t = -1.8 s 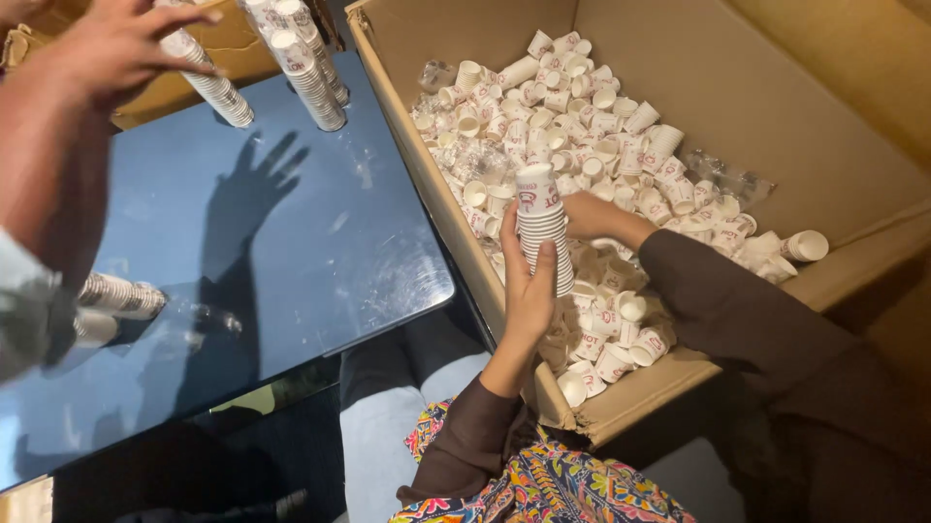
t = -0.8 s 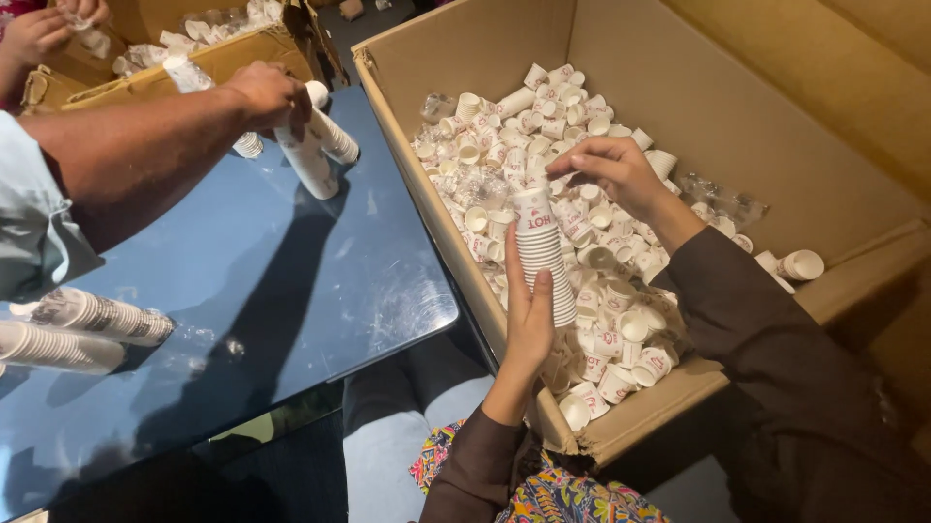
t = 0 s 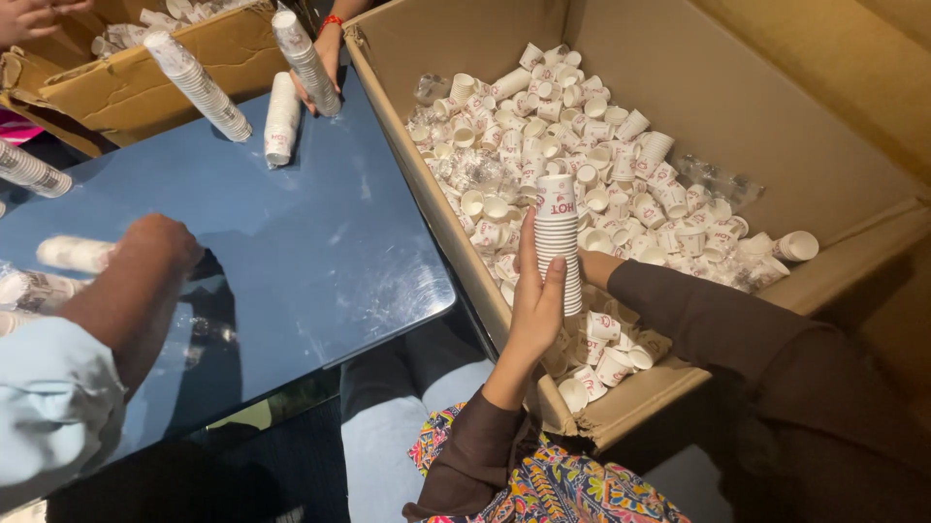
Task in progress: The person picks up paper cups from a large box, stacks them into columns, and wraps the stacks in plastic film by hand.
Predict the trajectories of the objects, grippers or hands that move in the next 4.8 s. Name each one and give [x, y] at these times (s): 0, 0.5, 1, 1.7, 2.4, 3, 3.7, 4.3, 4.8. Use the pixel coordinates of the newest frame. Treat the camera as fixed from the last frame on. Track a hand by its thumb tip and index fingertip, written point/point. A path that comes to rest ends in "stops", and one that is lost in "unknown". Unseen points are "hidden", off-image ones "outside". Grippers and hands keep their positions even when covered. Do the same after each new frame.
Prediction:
stack of white paper cups: [559, 244] [556, 246] [555, 259] [520, 244] [560, 261] [519, 246] [374, 263] [368, 251] [357, 247]
white paper cup with red print: hidden [548, 169] [542, 188] hidden hidden hidden hidden hidden hidden
bunch of clear plastic sleeves: hidden hidden hidden hidden hidden hidden [877, 413] [887, 412] outside
left hand: [560, 257]/[531, 212] [555, 256]/[530, 213] [552, 259]/[521, 217] [516, 257]/[476, 222] [555, 263]/[530, 220] [552, 284]/[509, 241] [418, 273]/[367, 273] [407, 278]/[366, 258] [395, 263]/[350, 258]
right hand: [542, 237]/[532, 226] [551, 157]/[565, 170] [579, 176]/[573, 189] [514, 280]/[501, 273] [568, 175]/[534, 175] [762, 181]/[753, 142] [787, 416]/[886, 381] [886, 419]/[922, 421] outside

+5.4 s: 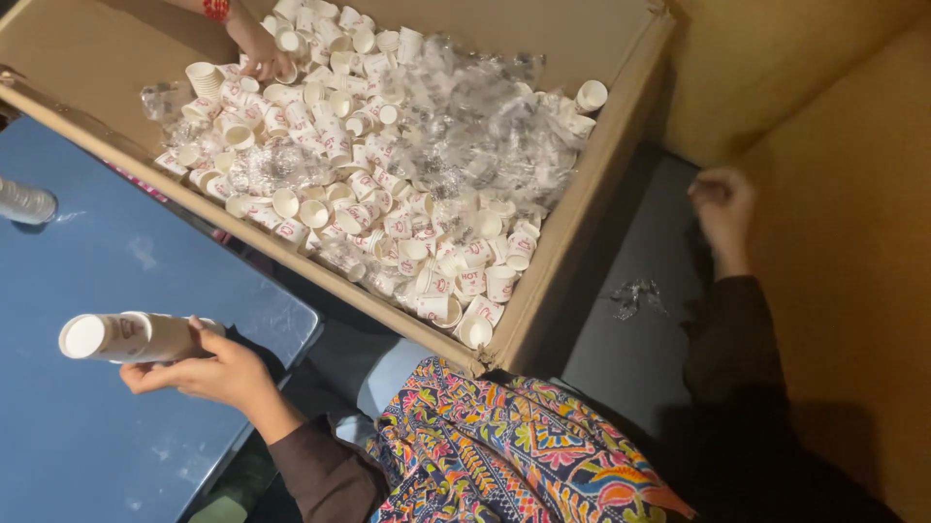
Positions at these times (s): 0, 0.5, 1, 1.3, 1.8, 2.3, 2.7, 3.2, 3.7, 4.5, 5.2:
stack of white paper cups: [138, 337] [135, 344] [145, 335] [145, 335] [145, 335] [145, 335] [145, 335] [145, 335] [145, 335] [162, 357] [326, 374]
single clear plastic sleeve: [634, 298] [653, 172] [411, 215] [329, 250] [237, 314] outside outside outside outside [146, 365] [329, 371]
left hand: [202, 333]/[137, 359] [176, 343]/[120, 388] [384, 271]/[375, 259] [344, 287]/[339, 279] [270, 311]/[219, 309] [86, 407]/[92, 449] [63, 438]/[39, 455] [34, 432]/[20, 437] [88, 392]/[27, 395] [205, 390]/[165, 379] outside
right hand: [698, 188]/[700, 179] [680, 172]/[688, 173] [490, 167]/[502, 165] [427, 211]/[437, 204] [256, 274]/[252, 280] [148, 383]/[124, 373] [41, 375]/[54, 399] [7, 354]/[14, 359] [64, 323]/[56, 300] [179, 326]/[187, 315] [139, 359]/[159, 379]

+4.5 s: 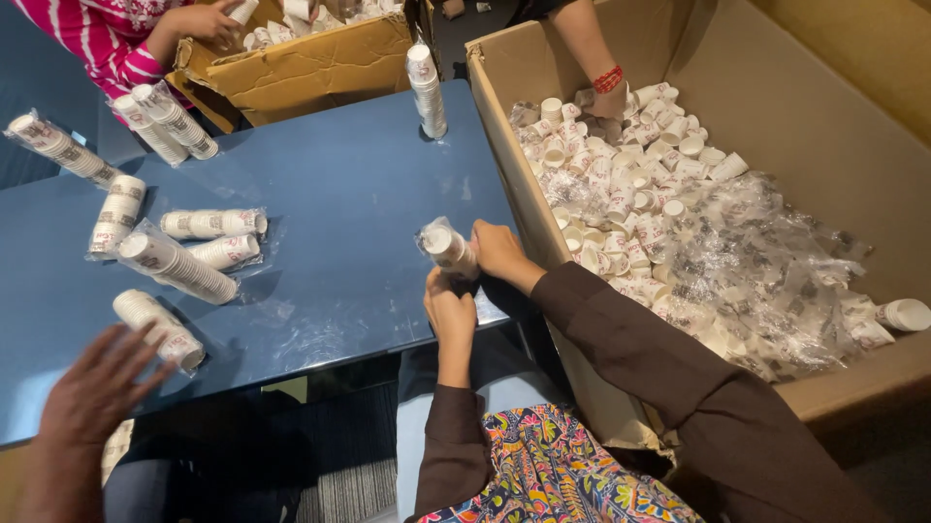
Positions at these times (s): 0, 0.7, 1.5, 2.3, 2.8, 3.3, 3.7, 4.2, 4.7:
stack of white paper cups: [451, 251] [544, 348] [552, 368] [535, 379] [530, 373] [555, 381] [492, 346] [510, 313] [486, 239]
single clear plastic sleeve: [448, 248] [544, 348] [553, 368] [532, 373] [531, 373] [556, 381] [492, 346] [510, 313] [485, 239]
left hand: [463, 291]/[451, 265] [135, 363]/[162, 331] [506, 298]/[517, 298] [479, 301]/[513, 314] [469, 301]/[485, 306] [528, 301]/[525, 317] [435, 297]/[469, 307] [448, 290]/[491, 280] [458, 296]/[482, 285]
right hand: [471, 241]/[478, 239] [496, 243]/[490, 262] [538, 251]/[531, 258] [534, 246]/[533, 247] [515, 274]/[512, 272] [514, 275]/[511, 271] [511, 305]/[485, 281] [488, 335]/[474, 290] [492, 306]/[494, 275]

